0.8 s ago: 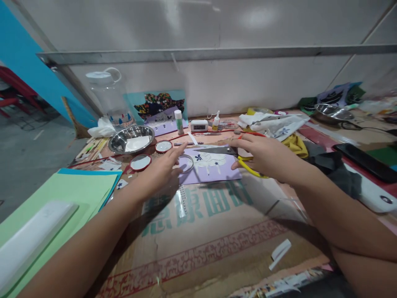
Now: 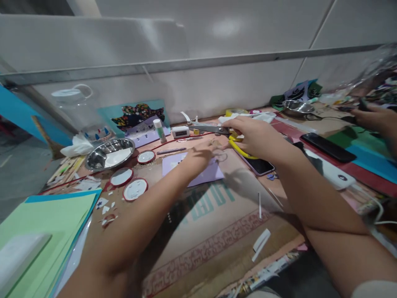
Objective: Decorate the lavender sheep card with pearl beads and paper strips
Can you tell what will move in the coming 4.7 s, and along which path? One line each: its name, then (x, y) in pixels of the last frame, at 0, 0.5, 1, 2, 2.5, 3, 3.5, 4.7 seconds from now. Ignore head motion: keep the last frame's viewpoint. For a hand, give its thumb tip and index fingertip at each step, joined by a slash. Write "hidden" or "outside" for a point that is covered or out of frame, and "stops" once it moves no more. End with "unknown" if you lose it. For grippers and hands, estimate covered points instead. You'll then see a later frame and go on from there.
red and yellow handled scissors: (225, 132) (204, 156) (198, 163) (196, 162) (193, 165) (192, 166) (188, 170) (183, 184)
short white tape strip: (185, 117) (162, 150) (153, 154) (182, 169) (181, 172) (180, 173) (148, 156) (141, 155)
left hand: (213, 155)/(219, 150) (157, 149)/(162, 157) (157, 159)/(158, 164) (182, 176)/(184, 178) (179, 181)/(180, 185) (178, 181)/(178, 186) (147, 160)/(146, 166) (145, 160)/(142, 167)
right hand: (232, 137)/(220, 127) (202, 165)/(200, 152) (198, 174)/(198, 161) (186, 178)/(184, 164) (184, 183)/(182, 167) (183, 184)/(182, 167) (183, 191)/(181, 173) (179, 206)/(181, 191)

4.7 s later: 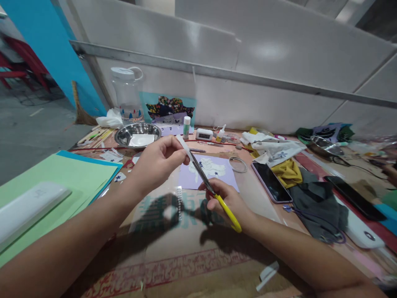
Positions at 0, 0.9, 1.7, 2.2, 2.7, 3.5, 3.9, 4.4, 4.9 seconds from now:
red and yellow handled scissors: (208, 186) (209, 186) (210, 187) (209, 188) (226, 177) (225, 173) (248, 165) (245, 167) (228, 172)
short white tape strip: (184, 147) (184, 144) (184, 146) (185, 151) (194, 165) (207, 184) (211, 173) (205, 168) (196, 158)
left hand: (186, 152)/(182, 157) (185, 151)/(183, 156) (180, 140)/(176, 145) (179, 140)/(177, 145) (190, 149)/(184, 158) (205, 179)/(204, 180) (212, 176)/(210, 178) (204, 168)/(201, 171) (197, 160)/(192, 164)
right hand: (205, 206)/(201, 192) (202, 206)/(202, 192) (200, 205)/(201, 194) (208, 215)/(198, 192) (209, 186)/(211, 174) (211, 187)/(213, 173) (230, 172)/(234, 156) (224, 176)/(231, 164) (216, 178)/(215, 169)

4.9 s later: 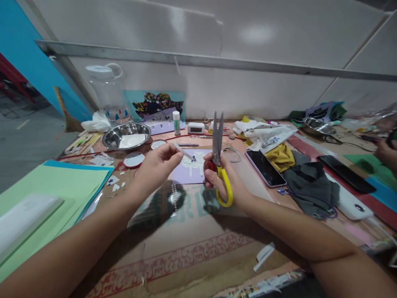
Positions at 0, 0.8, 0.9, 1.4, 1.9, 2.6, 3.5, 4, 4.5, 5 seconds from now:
red and yellow handled scissors: (217, 162) (199, 178) (200, 179) (200, 179) (199, 179) (200, 179) (200, 178) (201, 178) (205, 171) (219, 162)
short white tape strip: (184, 152) (166, 144) (166, 144) (166, 145) (167, 145) (167, 144) (166, 140) (168, 142) (166, 141) (198, 171)
left hand: (185, 154)/(181, 158) (168, 150)/(167, 154) (169, 150)/(168, 155) (169, 152)/(167, 157) (171, 151)/(168, 157) (171, 150)/(168, 155) (168, 144)/(167, 152) (169, 142)/(168, 152) (166, 142)/(166, 149) (199, 175)/(196, 182)
right hand: (205, 170)/(205, 161) (198, 197)/(194, 185) (196, 197)/(194, 186) (194, 196)/(194, 186) (193, 196)/(194, 187) (193, 196)/(194, 186) (192, 196)/(195, 186) (198, 198)/(193, 184) (200, 183)/(196, 175) (203, 176)/(206, 161)

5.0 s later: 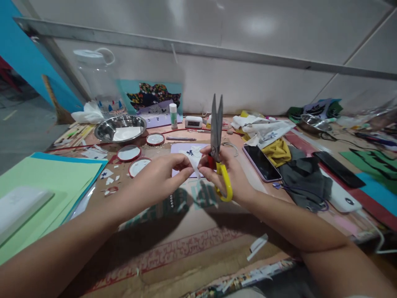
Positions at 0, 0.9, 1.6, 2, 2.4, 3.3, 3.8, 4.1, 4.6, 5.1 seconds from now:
red and yellow handled scissors: (216, 155) (219, 155) (216, 157) (198, 168) (198, 170) (215, 162) (209, 162) (201, 169) (198, 173) (197, 173)
short white tape strip: (195, 164) (198, 159) (193, 163) (164, 134) (171, 140) (194, 164) (185, 155) (171, 141) (175, 143) (176, 144)
left hand: (195, 168)/(192, 176) (191, 161)/(192, 165) (189, 163)/(190, 166) (162, 136)/(159, 141) (169, 141)/(166, 148) (190, 167)/(189, 172) (180, 153)/(177, 157) (167, 140)/(163, 147) (173, 144)/(169, 151) (175, 147)/(171, 151)
right hand: (199, 169)/(202, 154) (200, 167)/(206, 153) (198, 168)/(203, 154) (195, 190)/(190, 171) (194, 191)/(190, 174) (196, 174)/(201, 161) (198, 174)/(198, 165) (200, 189)/(191, 174) (196, 192)/(190, 179) (193, 191)/(189, 178)

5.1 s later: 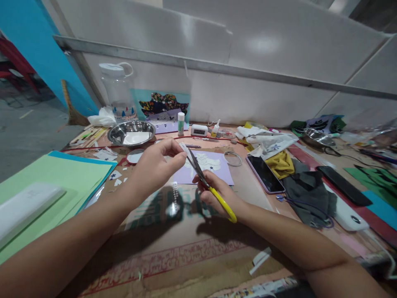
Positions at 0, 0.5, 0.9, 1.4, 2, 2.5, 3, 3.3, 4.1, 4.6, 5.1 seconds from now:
short white tape strip: (186, 151) (182, 148) (183, 149) (187, 153) (179, 145) (182, 148) (187, 152) (185, 152) stops
left hand: (185, 154)/(181, 158) (182, 151)/(178, 156) (183, 152)/(179, 156) (187, 155)/(183, 160) (179, 145)/(174, 151) (182, 148)/(179, 151) (187, 157)/(186, 161) (185, 158)/(184, 162) stops

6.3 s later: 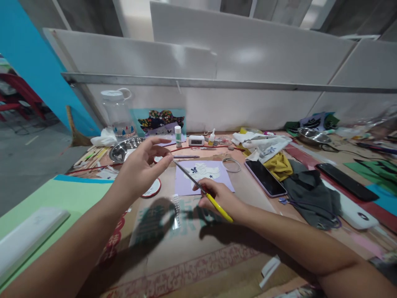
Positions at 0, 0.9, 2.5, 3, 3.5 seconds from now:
red and yellow handled scissors: (200, 187) hidden (229, 165) stops
short white tape strip: (176, 161) hidden (205, 198) stops
steel bowl holding white paper: (127, 150) (127, 150) (127, 150) (133, 154) (150, 152)
left hand: (173, 156)/(169, 143) (187, 179)/(180, 173) (158, 161)/(151, 146) (142, 163)/(141, 153) (152, 167)/(153, 150)

